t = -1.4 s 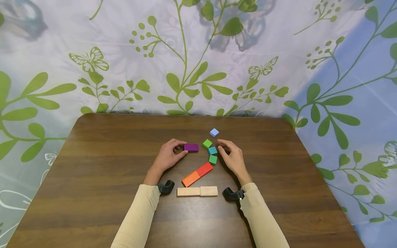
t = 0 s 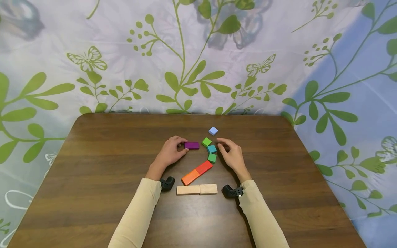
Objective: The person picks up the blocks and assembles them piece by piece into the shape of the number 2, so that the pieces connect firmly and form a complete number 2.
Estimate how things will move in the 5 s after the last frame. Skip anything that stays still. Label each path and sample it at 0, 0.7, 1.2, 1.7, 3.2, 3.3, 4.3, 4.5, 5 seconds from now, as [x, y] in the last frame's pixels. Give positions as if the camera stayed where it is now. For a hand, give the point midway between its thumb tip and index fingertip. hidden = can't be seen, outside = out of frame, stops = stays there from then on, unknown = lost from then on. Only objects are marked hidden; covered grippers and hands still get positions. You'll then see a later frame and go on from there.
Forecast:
left hand: [191, 146] [191, 145] [192, 143] [193, 141] [193, 140] [192, 140] [178, 143] stops

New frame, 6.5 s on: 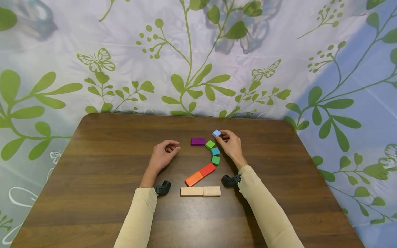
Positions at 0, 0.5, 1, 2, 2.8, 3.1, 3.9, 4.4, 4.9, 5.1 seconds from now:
light blue cube: [217, 134] [217, 134] [217, 135] [213, 136] [205, 138] [203, 139] [196, 146] [194, 148] stops
right hand: [221, 135] [221, 135] [222, 136] [218, 137] [210, 140] [208, 142] [201, 148] stops

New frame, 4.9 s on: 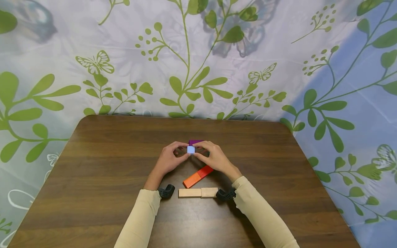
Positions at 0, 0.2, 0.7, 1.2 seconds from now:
light blue cube: [191, 149] [189, 148] [185, 146] [185, 145]
left hand: [192, 151] [190, 150] [186, 148] [186, 145]
right hand: [196, 151] [199, 150] [210, 148] [218, 146]

